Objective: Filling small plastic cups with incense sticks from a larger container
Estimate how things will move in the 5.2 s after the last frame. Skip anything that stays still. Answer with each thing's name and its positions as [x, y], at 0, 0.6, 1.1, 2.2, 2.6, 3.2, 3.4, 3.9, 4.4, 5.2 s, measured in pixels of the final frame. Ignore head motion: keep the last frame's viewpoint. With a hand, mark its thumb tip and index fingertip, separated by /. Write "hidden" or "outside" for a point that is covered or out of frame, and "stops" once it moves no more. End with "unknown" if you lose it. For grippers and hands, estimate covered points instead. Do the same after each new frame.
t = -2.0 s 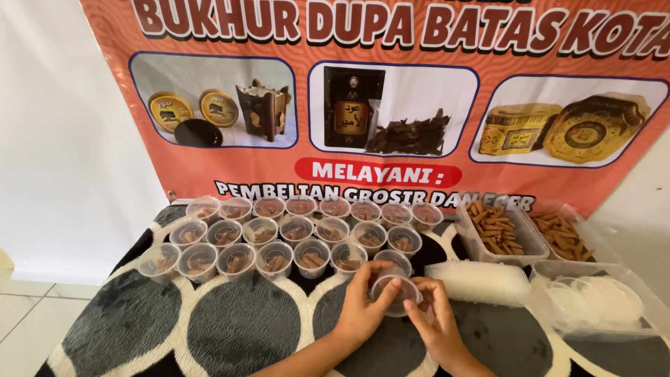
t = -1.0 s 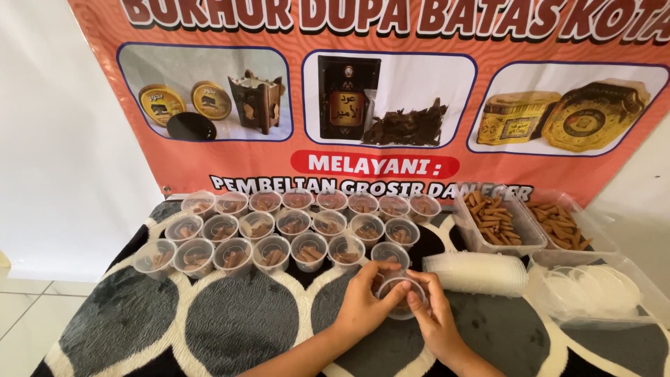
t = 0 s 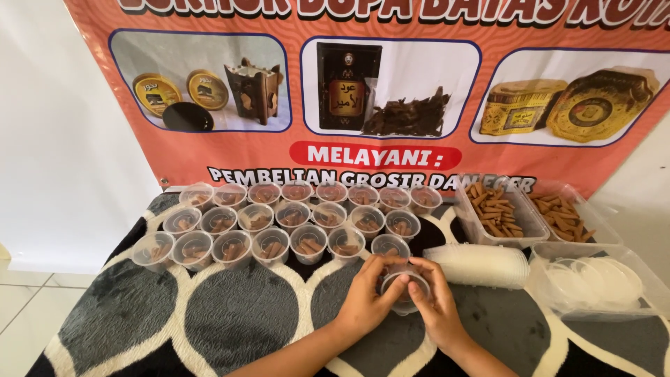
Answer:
right hand: [411, 282]/[408, 261] [412, 281]/[405, 268] [423, 279]/[417, 261] [413, 280]/[408, 265] [415, 282]/[408, 268] [422, 280]/[419, 272] [417, 282]/[416, 272] [421, 279]/[417, 266] [419, 279]/[416, 271] [412, 284]/[402, 266]

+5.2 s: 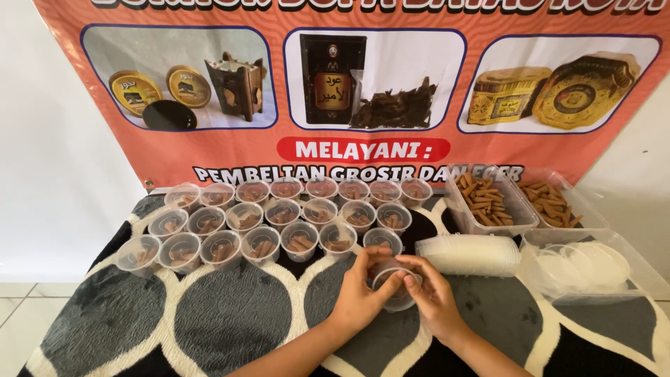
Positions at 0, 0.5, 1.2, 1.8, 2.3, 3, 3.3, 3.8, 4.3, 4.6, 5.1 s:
lidded clear plastic cup of incense: [396, 288] [402, 271] [400, 273] [423, 210] [429, 198] [425, 211] stops
left hand: [401, 274]/[391, 252] [395, 268]/[390, 246] [395, 265]/[392, 252] [419, 348]/[429, 305] [419, 344]/[430, 306] [420, 344]/[429, 307] [419, 343]/[429, 308] [418, 342]/[429, 308] [419, 345]/[427, 308] [410, 316]/[411, 275] [405, 305]/[391, 259]
right hand: [406, 276]/[395, 259] [418, 267]/[408, 247] [405, 273]/[402, 259] [434, 204]/[434, 198] [443, 195]/[441, 183] [435, 210]/[437, 224] [434, 213]/[434, 226] [425, 213]/[438, 228] [413, 257]/[432, 215] [427, 268]/[434, 224] [430, 268]/[435, 225]

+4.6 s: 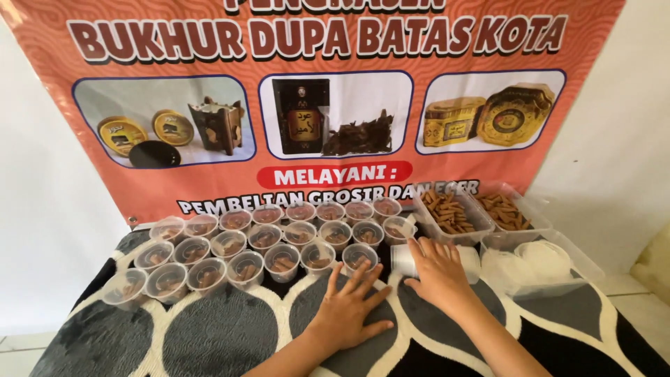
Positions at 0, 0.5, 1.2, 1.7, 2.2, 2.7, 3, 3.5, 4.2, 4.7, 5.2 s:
open clear plastic cup: hidden hidden hidden hidden [403, 265] [407, 274] [407, 275] [435, 328] [421, 333] [410, 322] [401, 322]
left hand: [393, 325]/[391, 287] [388, 317]/[372, 274] [390, 284]/[397, 266] [392, 278]/[400, 252] [395, 283]/[401, 256] [410, 297]/[402, 262] [407, 297]/[413, 275] [432, 354]/[452, 331] [423, 342]/[420, 330] [413, 329]/[402, 329] [400, 340]/[403, 306]
right hand: [407, 281]/[409, 239] [409, 281]/[410, 240] [420, 282]/[407, 246] [422, 279]/[410, 248] [421, 279]/[417, 249] [412, 282]/[421, 250] [410, 281]/[419, 251] [410, 286]/[417, 253] [421, 279]/[408, 251] [421, 283]/[407, 257] [454, 224]/[449, 196]

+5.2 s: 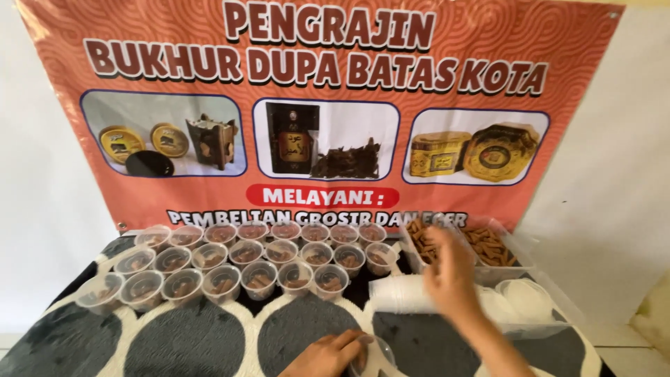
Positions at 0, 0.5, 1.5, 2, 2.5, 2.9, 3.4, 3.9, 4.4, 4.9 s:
open clear plastic cup: [372, 357] [373, 346] [371, 352] [377, 354] [381, 358] [383, 358] [377, 351] [366, 335] [356, 322] [356, 324]
brown incense cone: hidden hidden hidden hidden hidden hidden hidden [427, 257] [427, 267] [355, 316]
left hand: [368, 376]/[377, 340] [378, 357]/[382, 321] [367, 372]/[372, 311] [364, 375]/[378, 327] outside/[391, 331] [362, 373]/[388, 333] [371, 371]/[380, 322] [368, 363]/[367, 310] [365, 345]/[351, 301] [364, 345]/[350, 304]
right hand: [435, 258]/[430, 228] [423, 248]/[419, 243] [422, 254]/[410, 252] [428, 255]/[410, 252] [421, 252]/[410, 252] [426, 254]/[413, 254] [426, 249]/[417, 246] [437, 249]/[423, 251] [443, 265]/[423, 265] [371, 315]/[354, 321]

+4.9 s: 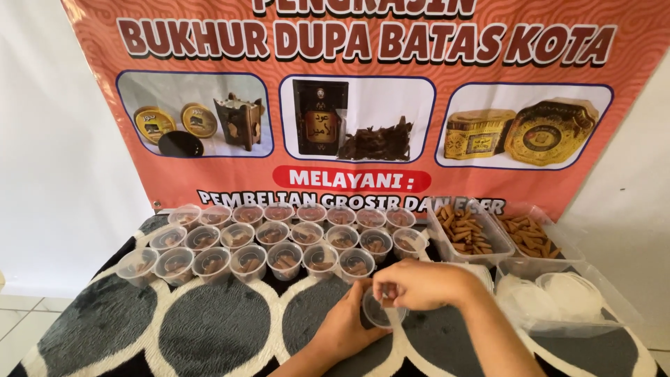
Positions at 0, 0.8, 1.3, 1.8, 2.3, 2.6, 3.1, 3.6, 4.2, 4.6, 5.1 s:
brown incense cone: [383, 301] [381, 310] [379, 315] [379, 315] [380, 318] stops
right hand: [399, 301]/[382, 306] [380, 308]/[381, 306] [391, 279]/[393, 289] [460, 236]/[451, 236] [458, 242]/[449, 236] [460, 244]/[453, 249] [459, 242]/[456, 253] [462, 240]/[456, 244] [473, 238]/[460, 241] [468, 237]/[456, 244] [467, 238]/[454, 250]

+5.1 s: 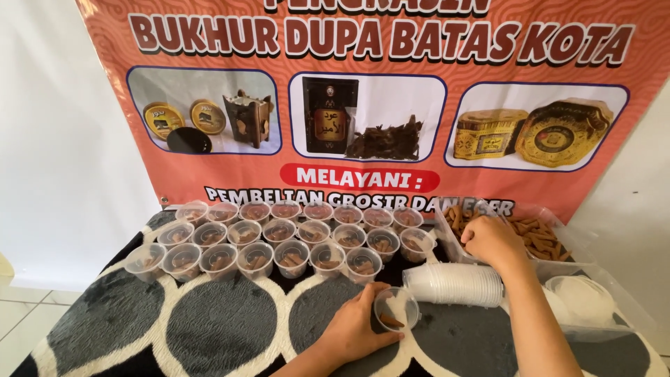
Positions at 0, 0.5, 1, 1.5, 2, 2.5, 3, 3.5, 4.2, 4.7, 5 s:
brown incense cone: [464, 242] [437, 255] [399, 303] [397, 313] [389, 311] [390, 312] [390, 312] [390, 313] stops
right hand: [477, 241]/[463, 252] [446, 245]/[436, 246] [401, 289]/[400, 294] [401, 297]/[397, 293] [398, 297]/[395, 300] [483, 231]/[478, 232] [471, 245]/[457, 247] [466, 244]/[456, 250] [467, 247]/[453, 248] [466, 244]/[455, 248] [476, 247]/[459, 241]

